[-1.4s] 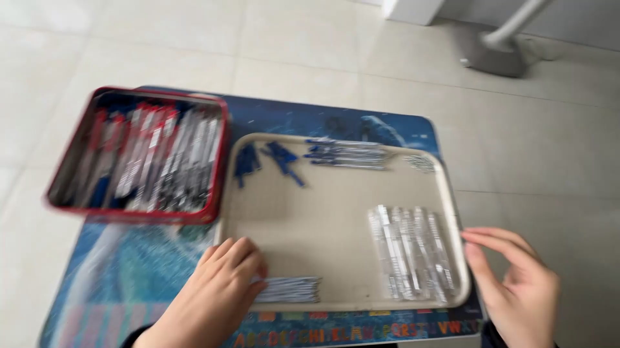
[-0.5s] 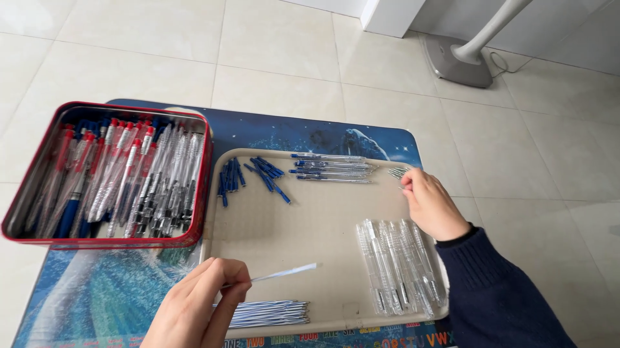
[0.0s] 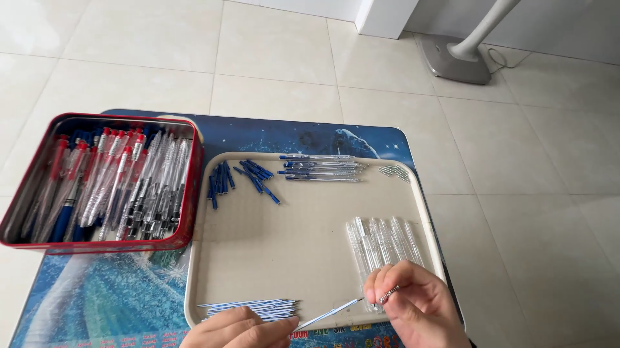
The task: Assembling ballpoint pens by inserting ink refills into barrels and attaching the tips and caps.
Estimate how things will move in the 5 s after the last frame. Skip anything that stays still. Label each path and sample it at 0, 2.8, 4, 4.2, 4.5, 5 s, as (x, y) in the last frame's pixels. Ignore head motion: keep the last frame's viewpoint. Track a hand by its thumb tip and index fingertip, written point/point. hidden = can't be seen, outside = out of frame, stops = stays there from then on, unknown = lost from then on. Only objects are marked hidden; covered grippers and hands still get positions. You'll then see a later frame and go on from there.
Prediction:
thin ink refill: (315, 320) (314, 274) hidden hidden hidden hidden
small metal spring: (389, 293) (347, 258) hidden hidden hidden hidden
clear pen barrel: hidden (378, 242) (376, 265) (372, 257) (356, 266) (351, 268)
blue pen clicker cap: (271, 195) (271, 195) hidden hidden (277, 259) (293, 266)
left hand: (296, 327)/(297, 319) (282, 293)/(291, 283) (280, 201)/(280, 210) (289, 204)/(295, 199) (266, 235)/(266, 229) (279, 251)/(265, 247)
right hand: (390, 299)/(385, 298) (380, 238)/(374, 243) (387, 259)/(374, 257) (383, 251)/(370, 250) (366, 263)/(351, 261) (358, 266)/(344, 265)

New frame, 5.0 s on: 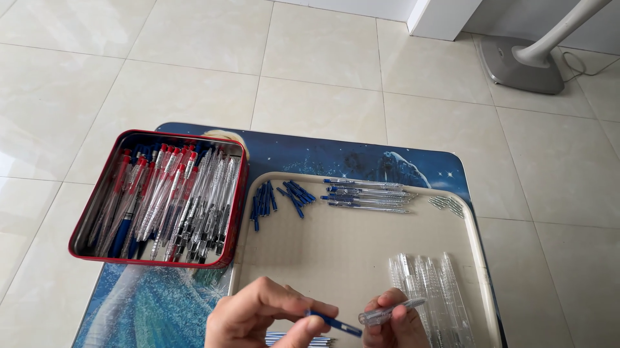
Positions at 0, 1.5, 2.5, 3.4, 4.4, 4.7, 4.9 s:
clear pen barrel: (390, 311) (388, 308) (392, 319) (389, 321) (367, 260) (357, 244) (356, 238)
blue pen clicker cap: (335, 324) (348, 308) (359, 326) (358, 331) (350, 227) (345, 225) (332, 225)
left hand: (325, 320)/(310, 311) (330, 303)/(350, 285) (334, 319)/(356, 294) (339, 325)/(359, 292) (319, 305)/(314, 295) (303, 302)/(292, 294) (307, 312)/(291, 305)
right hand: (398, 310)/(382, 306) (378, 310)/(369, 300) (385, 322)/(372, 312) (386, 324)/(375, 306) (391, 289)/(399, 281) (360, 248)/(371, 252) (361, 237)/(366, 242)

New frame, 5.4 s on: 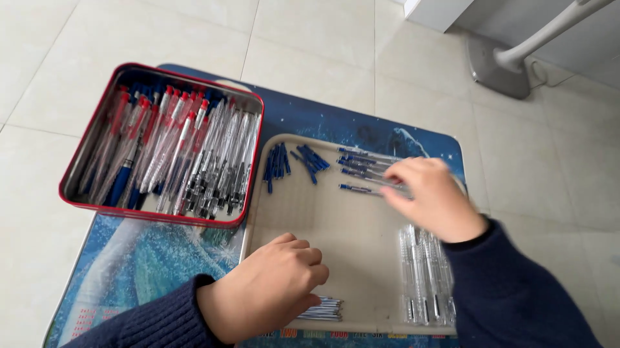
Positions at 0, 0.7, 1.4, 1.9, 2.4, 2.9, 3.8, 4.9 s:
thin ink refill: hidden (311, 296) (342, 283) (340, 286) (339, 283) (333, 282) (340, 280) (332, 218)
small metal spring: hidden (454, 190) (414, 231) (370, 275) (368, 275) (363, 278) (374, 277) (375, 218)
clear pen barrel: hidden hidden hidden hidden hidden hidden (461, 278) (417, 195)
left hand: (316, 303)/(307, 290) (310, 300)/(302, 295) (337, 291)/(334, 290) (338, 292)/(347, 289) (335, 287)/(344, 288) (342, 282)/(343, 285) (347, 283)/(349, 288) (345, 218)/(346, 223)
right hand: (387, 189)/(389, 183) (457, 196)/(458, 196) (431, 249)/(420, 251) (376, 278)/(365, 271) (376, 277)/(366, 273) (372, 280)/(365, 272) (461, 270)/(461, 266) (409, 197)/(405, 188)

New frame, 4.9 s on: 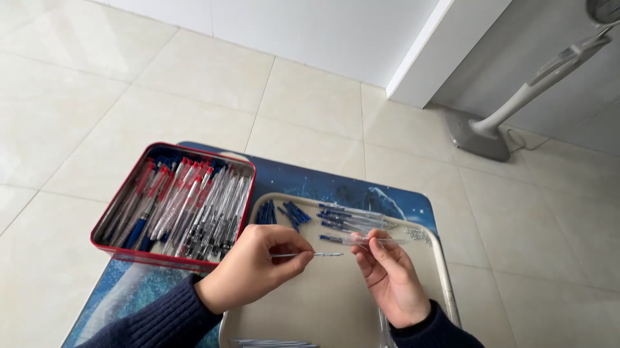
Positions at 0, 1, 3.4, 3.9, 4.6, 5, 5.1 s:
clear pen barrel: (380, 241) (360, 249) (384, 245) (384, 233) (380, 242) (374, 244) (374, 243)
blue pen clicker cap: (294, 225) (294, 225) (294, 225) (294, 225) (314, 232) (330, 237) (329, 235)
left hand: (310, 254)/(312, 259) (320, 251)/(322, 252) outside/(387, 319) (312, 344)/(307, 330) (313, 234)/(317, 232) (328, 243)/(321, 237) (327, 241)/(321, 235)
right hand: (374, 242)/(370, 235) (352, 251)/(348, 248) (382, 244)/(379, 241) (389, 240)/(386, 236) (379, 242)/(375, 240) (373, 243)/(369, 240) (372, 243)/(369, 240)

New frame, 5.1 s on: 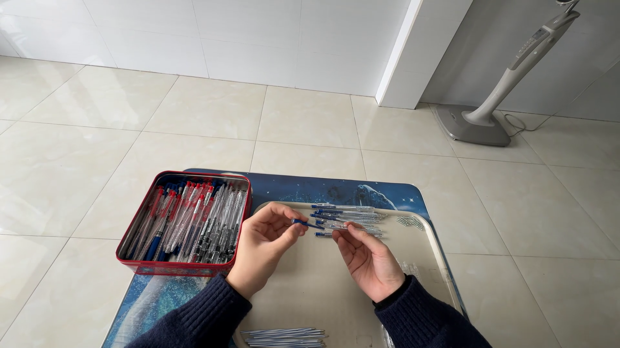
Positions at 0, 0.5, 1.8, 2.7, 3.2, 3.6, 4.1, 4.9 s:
blue pen clicker cap: (308, 224) (310, 224) (323, 233) (320, 236) (328, 238) (326, 235) stops
left hand: (302, 226)/(295, 221) (303, 227)/(298, 221) (308, 234)/(319, 222) (307, 230)/(319, 216) (317, 240)/(323, 227) (320, 226)/(323, 220) (317, 245)/(317, 228) (294, 332)/(287, 325)
right hand: (352, 228)/(349, 227) (350, 229)/(348, 226) (340, 236)/(337, 229) (338, 235)/(335, 231) (340, 236)/(337, 233) (318, 256)/(328, 264) (332, 247)/(338, 255) (422, 226)/(421, 226)

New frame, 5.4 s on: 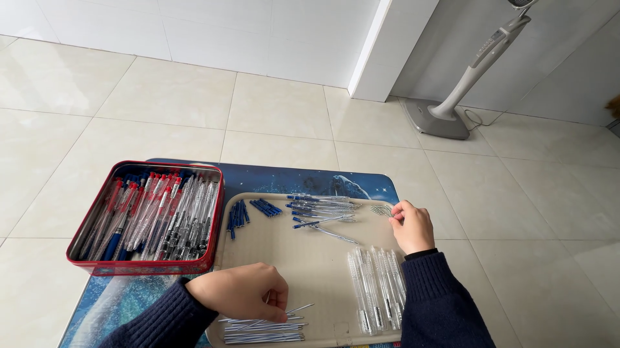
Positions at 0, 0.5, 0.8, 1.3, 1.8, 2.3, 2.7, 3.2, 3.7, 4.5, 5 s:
thin ink refill: (276, 314) (283, 308) (299, 284) (310, 286) (311, 284) (309, 286) (309, 286) (309, 285) (308, 286) (296, 250) (306, 244)
small metal spring: hidden (396, 215) (375, 226) (347, 243) (340, 253) (331, 264) (333, 265) (333, 265) (332, 265) (320, 233) hidden
clear pen barrel: hidden hidden hidden hidden hidden (407, 288) (412, 287) (410, 286) (416, 251) (340, 218) (328, 229)
left hand: (287, 320)/(276, 319) (292, 311)/(280, 312) (310, 284)/(303, 288) (318, 283)/(320, 288) (318, 282)/(320, 288) (317, 282)/(315, 291) (317, 284)/(316, 291) (317, 283)/(316, 291) (317, 284)/(316, 292) (299, 252)/(299, 263) (294, 244)/(296, 257)
right hand: (395, 219)/(394, 216) (405, 218)/(396, 215) (374, 233)/(365, 231) (346, 251)/(340, 255) (340, 257)/(332, 262) (405, 295)/(408, 298) (410, 293)/(416, 293) (405, 288)/(414, 289) (407, 256)/(401, 266) (342, 215)/(332, 221) (321, 228)/(318, 233)

